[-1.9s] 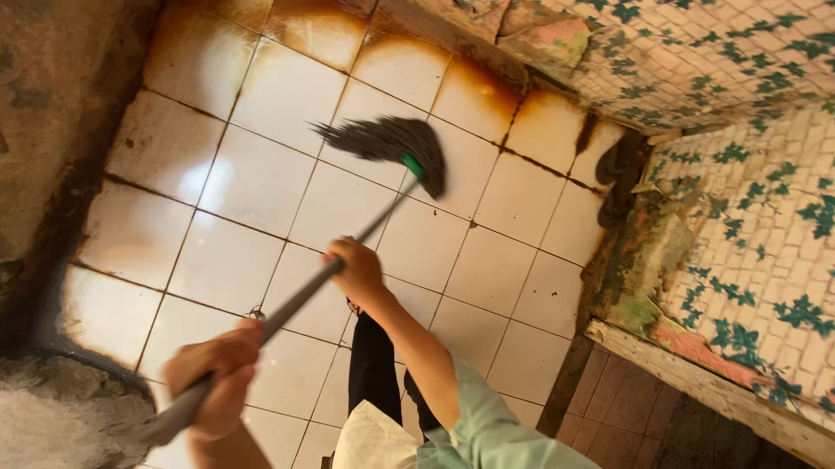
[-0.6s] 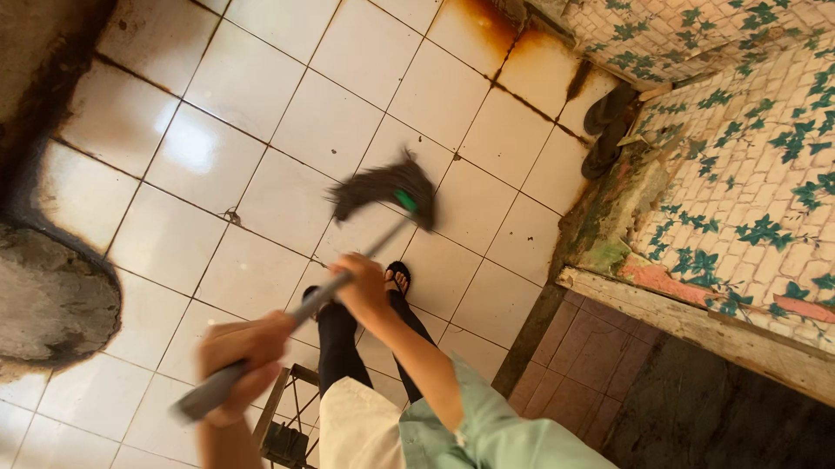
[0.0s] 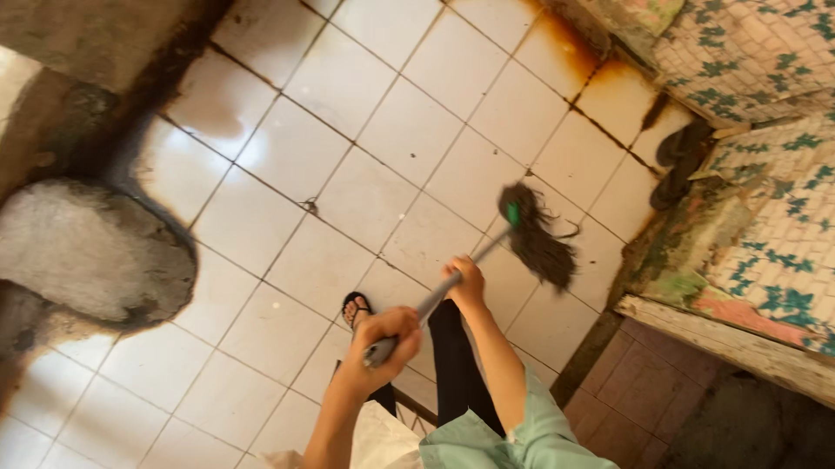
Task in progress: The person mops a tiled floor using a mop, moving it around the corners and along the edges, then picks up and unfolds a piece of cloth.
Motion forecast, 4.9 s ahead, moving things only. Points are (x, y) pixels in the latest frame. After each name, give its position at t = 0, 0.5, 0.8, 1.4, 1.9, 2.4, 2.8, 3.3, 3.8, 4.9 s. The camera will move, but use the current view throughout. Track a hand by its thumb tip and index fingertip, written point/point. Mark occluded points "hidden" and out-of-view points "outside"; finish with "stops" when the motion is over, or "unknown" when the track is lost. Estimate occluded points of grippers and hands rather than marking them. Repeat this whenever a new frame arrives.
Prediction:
string mop with gray handle: (493, 245) (229, 198) (331, 263) (512, 351) (252, 242) (362, 344) (488, 389) (228, 279) (319, 323) (344, 298)
left hand: (421, 340)/(409, 344) (197, 364)/(182, 385) (157, 453)/(126, 463) (442, 442)/(425, 445) (231, 404)/(211, 430) outside outside/(377, 467) outside outside outside
right hand: (443, 268)/(452, 273) (216, 261)/(237, 256) (263, 305)/(279, 309) (464, 341)/(472, 347) (241, 285)/(254, 277) (300, 350)/(307, 354) (441, 372)/(447, 380) (218, 307)/(233, 310) (263, 338)/(273, 344) (307, 327)/(318, 327)

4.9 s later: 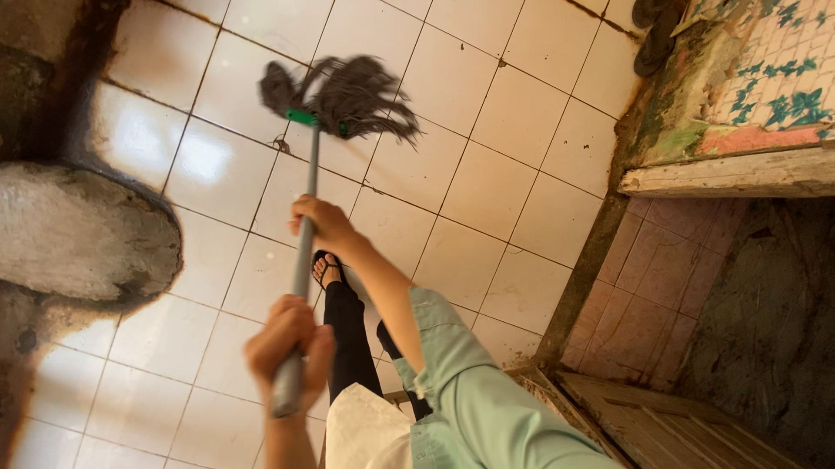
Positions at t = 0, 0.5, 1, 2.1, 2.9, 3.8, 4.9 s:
string mop with gray handle: (314, 156) (457, 295) (434, 295) (385, 341) (189, 313) (524, 376) (534, 411)
left hand: (321, 325)/(304, 344) (361, 406)/(340, 395) (341, 417)/(321, 419) (280, 452)/(259, 443) outside outside outside/(444, 463)
right hand: (294, 226)/(305, 225) (400, 308)/(407, 310) (399, 302)/(405, 303) (375, 333)/(380, 337) (164, 347)/(181, 351) (451, 348)/(453, 365) (461, 361)/(460, 376)

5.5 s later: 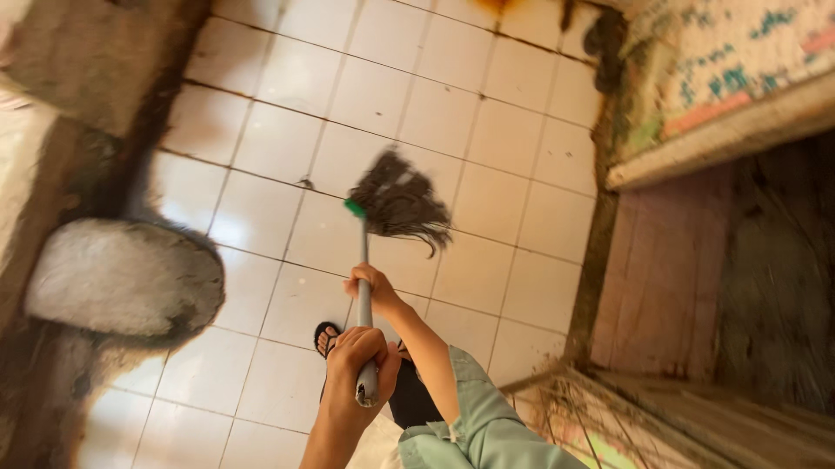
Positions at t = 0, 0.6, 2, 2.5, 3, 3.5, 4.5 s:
string mop with gray handle: (364, 240) (179, 191) outside outside (71, 33) stops
left hand: (393, 348)/(373, 361) (208, 262)/(192, 281) outside outside outside outside outside
right hand: (346, 285)/(359, 291) (221, 239)/(223, 238) outside outside outside outside outside

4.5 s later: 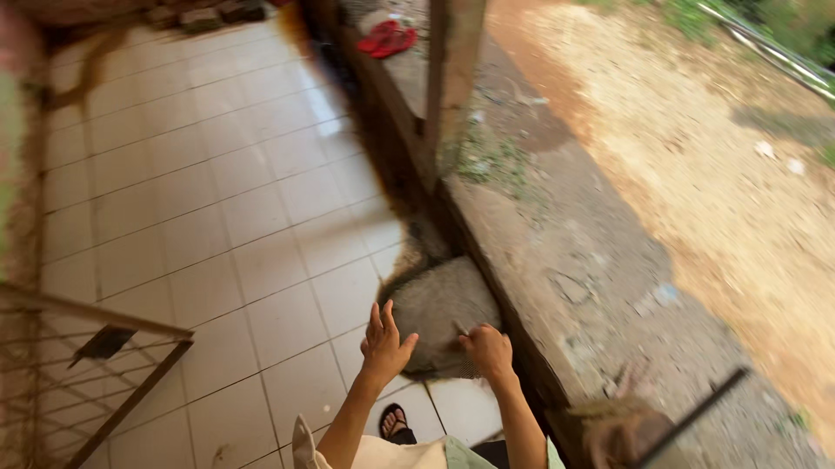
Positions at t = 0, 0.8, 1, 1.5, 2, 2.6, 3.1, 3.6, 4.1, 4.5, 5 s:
small patterned cloth: hidden (222, 178) (181, 149) (72, 62) (67, 2) outside outside outside outside outside outside
left hand: (416, 337)/(388, 303) (243, 206)/(232, 183) (180, 169)/(171, 156) (87, 80)/(85, 81) (95, 22)/(93, 24) outside outside outside outside outside outside
right hand: (458, 342)/(467, 343) (261, 200)/(249, 181) (218, 161)/(209, 152) (110, 92)/(109, 76) (90, 9)/(94, 20) outside outside outside outside outside outside

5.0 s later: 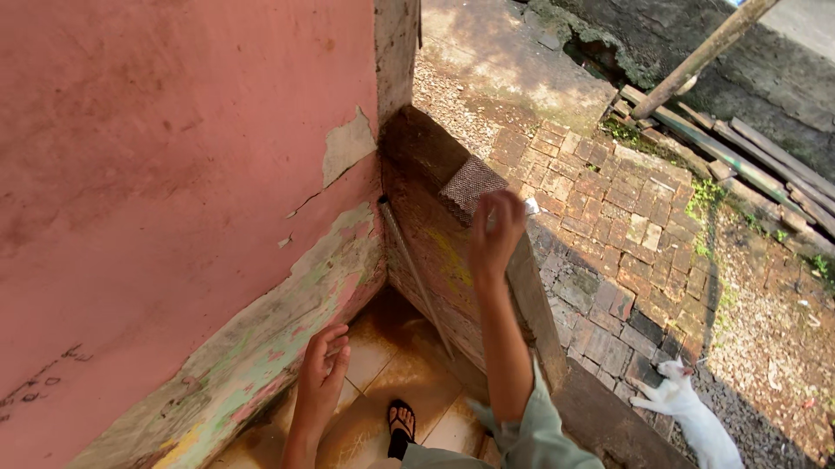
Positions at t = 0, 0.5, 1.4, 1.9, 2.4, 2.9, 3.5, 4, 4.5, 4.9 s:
left hand: (346, 344)/(347, 326) (305, 422)/(310, 388) outside unknown
right hand: (476, 203)/(476, 198) (322, 449)/(293, 416) outside unknown

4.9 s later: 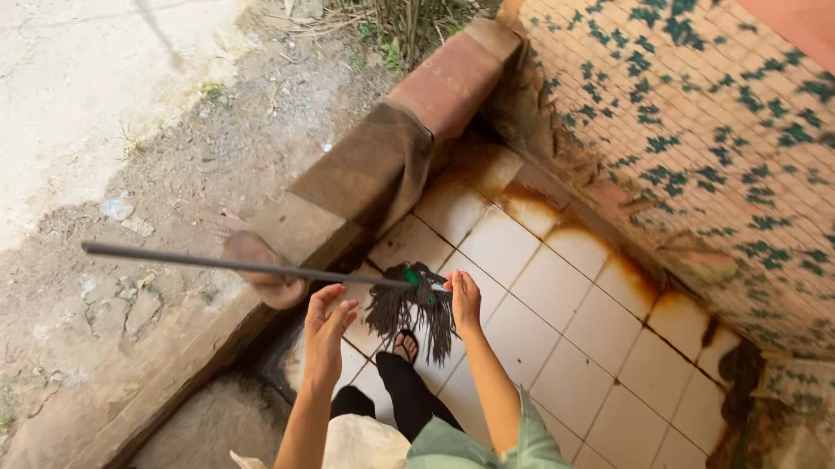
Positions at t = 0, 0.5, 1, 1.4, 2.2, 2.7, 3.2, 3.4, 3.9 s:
brown mat: (369, 167) (369, 167) (358, 173) (321, 92) (368, 95) (556, 376) outside outside outside
left hand: (345, 304)/(340, 288) (341, 228)/(345, 225) (329, 225)/(331, 221) (290, 212)/(291, 206) (359, 163)/(379, 172) (454, 271)/(460, 280) (535, 450)/(531, 452) outside outside
right hand: (454, 271)/(445, 277) (408, 218)/(414, 223) (390, 157)/(389, 165) (350, 94)/(355, 112) (462, 73)/(451, 71) (550, 386)/(535, 378) outside outside outside

